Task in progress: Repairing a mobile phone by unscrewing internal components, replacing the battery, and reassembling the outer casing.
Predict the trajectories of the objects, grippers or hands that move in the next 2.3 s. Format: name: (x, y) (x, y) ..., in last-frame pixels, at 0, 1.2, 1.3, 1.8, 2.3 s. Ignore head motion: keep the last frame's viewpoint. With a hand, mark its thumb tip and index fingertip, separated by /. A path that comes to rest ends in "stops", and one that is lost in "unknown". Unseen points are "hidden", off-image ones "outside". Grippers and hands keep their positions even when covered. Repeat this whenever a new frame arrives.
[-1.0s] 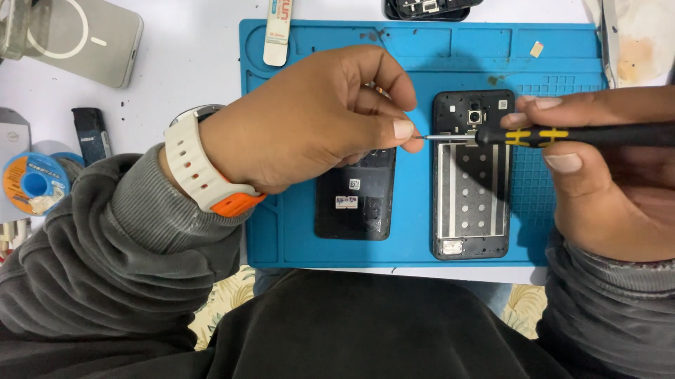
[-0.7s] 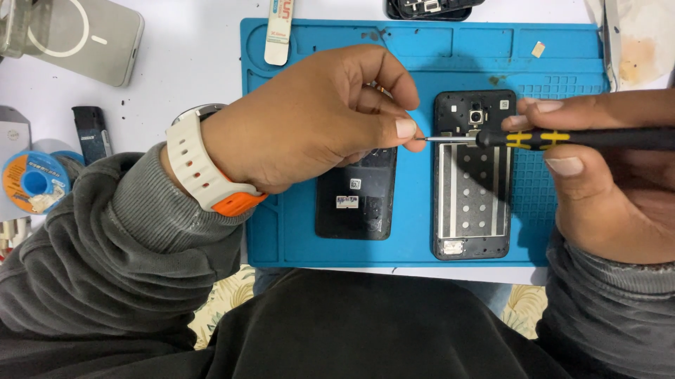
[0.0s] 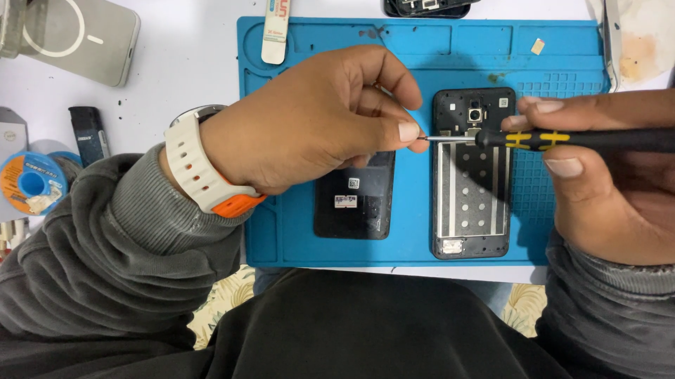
black and yellow precision screwdriver: (551, 138) (589, 108) (586, 107) (582, 106) (594, 108)
left hand: (416, 137)/(415, 112) (411, 101)/(406, 104) stops
right hand: (553, 135)/(542, 113) (611, 78)/(597, 88) (606, 78)/(594, 88) (594, 91)/(592, 90) (561, 111)/(622, 59)

